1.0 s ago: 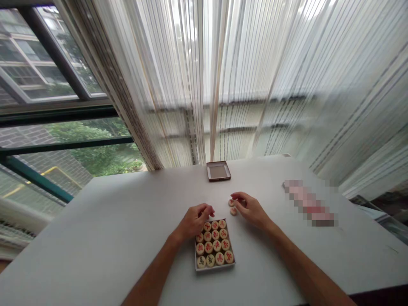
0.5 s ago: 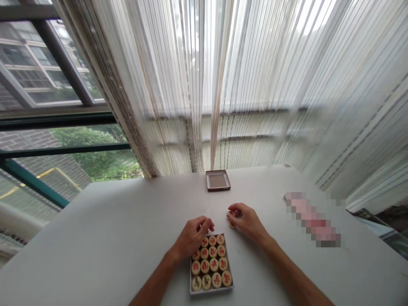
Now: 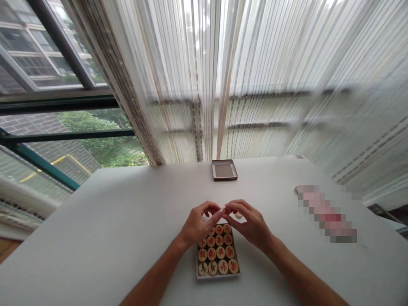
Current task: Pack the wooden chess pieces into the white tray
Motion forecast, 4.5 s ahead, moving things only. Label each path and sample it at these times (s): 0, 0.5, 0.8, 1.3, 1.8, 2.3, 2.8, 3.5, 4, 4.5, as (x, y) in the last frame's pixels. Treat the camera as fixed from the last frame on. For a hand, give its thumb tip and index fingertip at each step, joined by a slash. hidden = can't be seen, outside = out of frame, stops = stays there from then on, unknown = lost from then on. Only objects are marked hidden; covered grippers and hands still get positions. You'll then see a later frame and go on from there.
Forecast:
left hand: (222, 212)/(222, 210) (223, 212)/(222, 212) (221, 212)/(222, 212) (221, 213)/(223, 211) (221, 219)/(223, 211) (224, 221)/(225, 214) (222, 215)/(225, 212) stops
right hand: (227, 216)/(225, 207) (226, 220)/(222, 213) (225, 222)/(220, 213) (224, 221)/(221, 212) (226, 222)/(222, 212) (227, 218)/(226, 216) (226, 221)/(225, 213) (227, 216)/(226, 214) (224, 223)/(224, 217) (224, 224)/(224, 216)

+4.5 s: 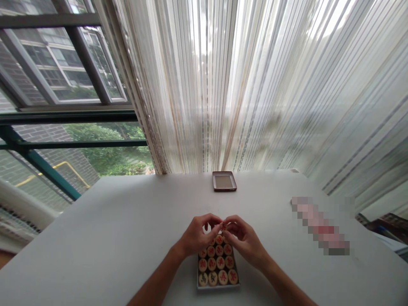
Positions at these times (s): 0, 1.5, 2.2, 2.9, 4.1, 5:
round wooden chess piece with red character: (222, 226) (218, 254) (213, 277) stops
round wooden chess piece with red character: hidden (237, 225) (237, 225) (237, 225) (222, 226) (222, 228)
left hand: (222, 226)/(225, 224) (214, 258)/(219, 226) (214, 256)/(218, 232) (215, 276)/(222, 232) (222, 226)/(221, 224) (224, 231)/(222, 227)
right hand: (225, 232)/(224, 226) (223, 259)/(220, 257) (216, 274)/(214, 279) (245, 221)/(243, 216) (224, 232)/(221, 224) (225, 232)/(223, 229)

